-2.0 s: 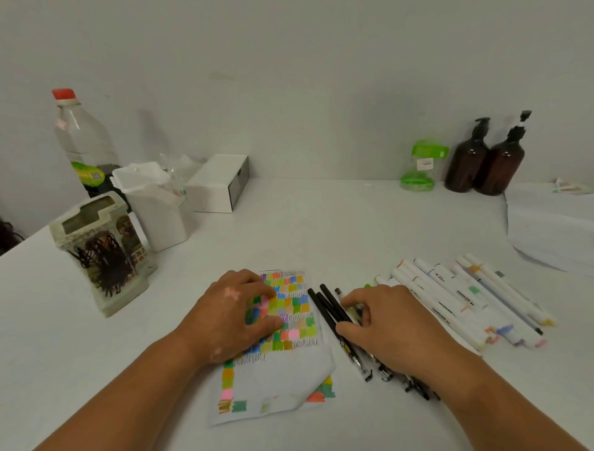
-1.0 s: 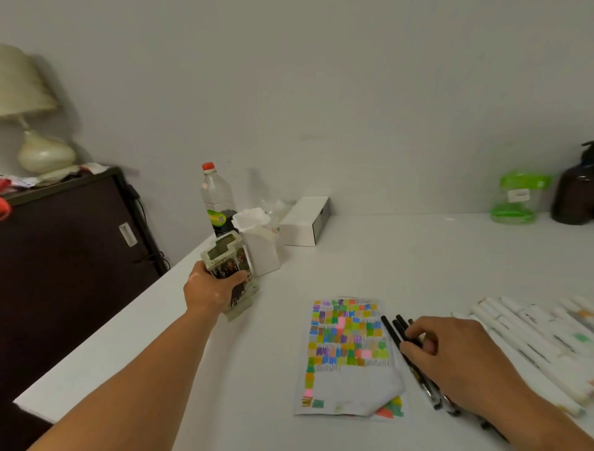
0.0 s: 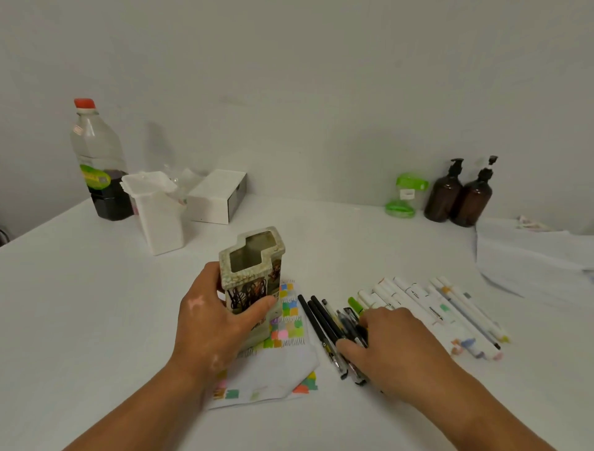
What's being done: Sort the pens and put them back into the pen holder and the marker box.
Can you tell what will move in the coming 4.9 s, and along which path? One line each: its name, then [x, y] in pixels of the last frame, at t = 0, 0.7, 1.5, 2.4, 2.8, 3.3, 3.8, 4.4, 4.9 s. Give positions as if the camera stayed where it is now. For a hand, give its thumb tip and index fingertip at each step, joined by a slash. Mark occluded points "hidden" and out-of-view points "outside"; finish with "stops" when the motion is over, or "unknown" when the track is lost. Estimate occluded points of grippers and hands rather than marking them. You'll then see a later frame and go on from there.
patterned ceramic pen holder: [253, 285] [239, 290] [234, 288] [230, 283] [227, 282] [257, 284] [259, 285] [267, 282] [311, 213]
bunch of black gel pens: [329, 335] [319, 322] [265, 190] [274, 179] [237, 251] [261, 247] [262, 245] [266, 244] [295, 186]
clear gel pen with black cap: hidden hidden hidden hidden hidden [376, 350] [353, 244] [271, 226] [312, 182]
left hand: [275, 301]/[244, 266] [269, 309]/[238, 270] [268, 308]/[237, 269] [270, 307]/[237, 269] [268, 308]/[236, 267] [285, 301]/[252, 268] [284, 307]/[254, 270] [280, 308]/[261, 259] [308, 228]/[283, 207]
right hand: [337, 338]/[363, 344] [318, 338]/[334, 332] [245, 186]/[248, 169] [284, 133]/[270, 138] [237, 208]/[239, 225] [364, 328]/[367, 330] [353, 224]/[358, 239] [294, 233]/[293, 218] [355, 288]/[360, 288]

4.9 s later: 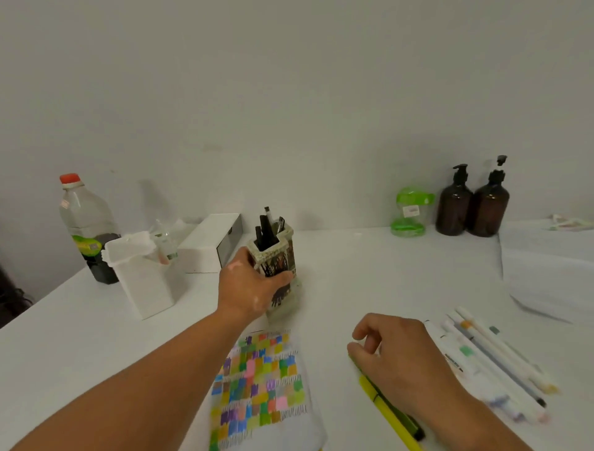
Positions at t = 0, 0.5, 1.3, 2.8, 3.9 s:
patterned ceramic pen holder: [276, 268] [288, 258] [265, 260] stops
white plastic marker box: [140, 274] [140, 274] [141, 274] [291, 338] [291, 351]
bunch of black gel pens: [266, 233] [278, 224] [270, 227] stops
bunch of green, yellow and white markers: [397, 409] [397, 409] hidden [378, 402] [298, 258]
left hand: [293, 273]/[266, 252] [297, 266]/[269, 249] [162, 286]/[134, 264] [310, 377]/[275, 295] [312, 375]/[272, 285]
right hand: [347, 343]/[353, 342] [348, 349]/[353, 349] [303, 427]/[299, 400] [357, 409]/[382, 369] [270, 255]/[277, 233]

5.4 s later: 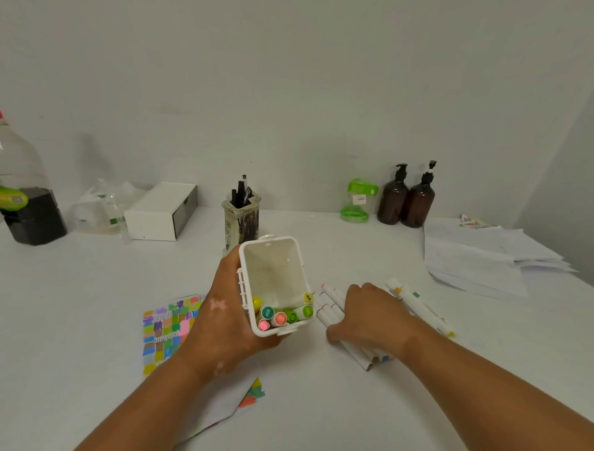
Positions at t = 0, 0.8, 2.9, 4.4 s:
white plastic marker box: [276, 285] [273, 283] [288, 290] [282, 296]
bunch of green, yellow and white markers: [280, 316] [277, 312] [292, 320] [285, 319]
bunch of white markers with blue and brown ends: [351, 330] [363, 173] [290, 294] [275, 293]
bunch of white markers with yellow and purple ends: [418, 309] [418, 309] [380, 315] [287, 232]
left hand: [296, 329]/[264, 261] [292, 326]/[259, 249] [305, 346]/[264, 297] [308, 359]/[277, 268]
right hand: [325, 333]/[350, 309] [330, 173]/[342, 154] [360, 320]/[371, 307] [259, 266]/[274, 212]

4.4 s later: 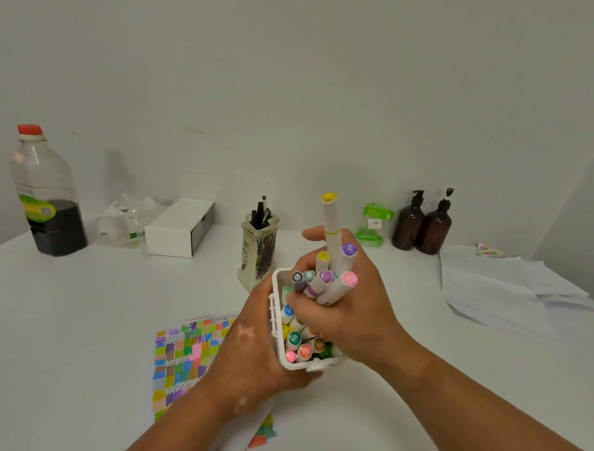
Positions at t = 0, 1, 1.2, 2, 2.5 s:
white plastic marker box: [302, 324] [307, 321] [306, 317] [250, 271] [209, 261]
bunch of green, yellow and white markers: [304, 349] [309, 348] [308, 346] [243, 251] [204, 235]
bunch of white markers with blue and brown ends: [297, 322] [308, 321] [307, 318] [243, 240] [206, 228]
bunch of white markers with yellow and purple ends: [329, 270] [315, 244] [318, 292] [258, 224] [218, 217]
left hand: [329, 395]/[296, 294] [322, 375]/[292, 279] [319, 348]/[296, 286] [274, 292]/[251, 242] [228, 264]/[204, 231]
right hand: [287, 296]/[304, 242] [263, 244]/[289, 229] [283, 242]/[295, 223] [341, 333]/[348, 334] [329, 348]/[339, 353]

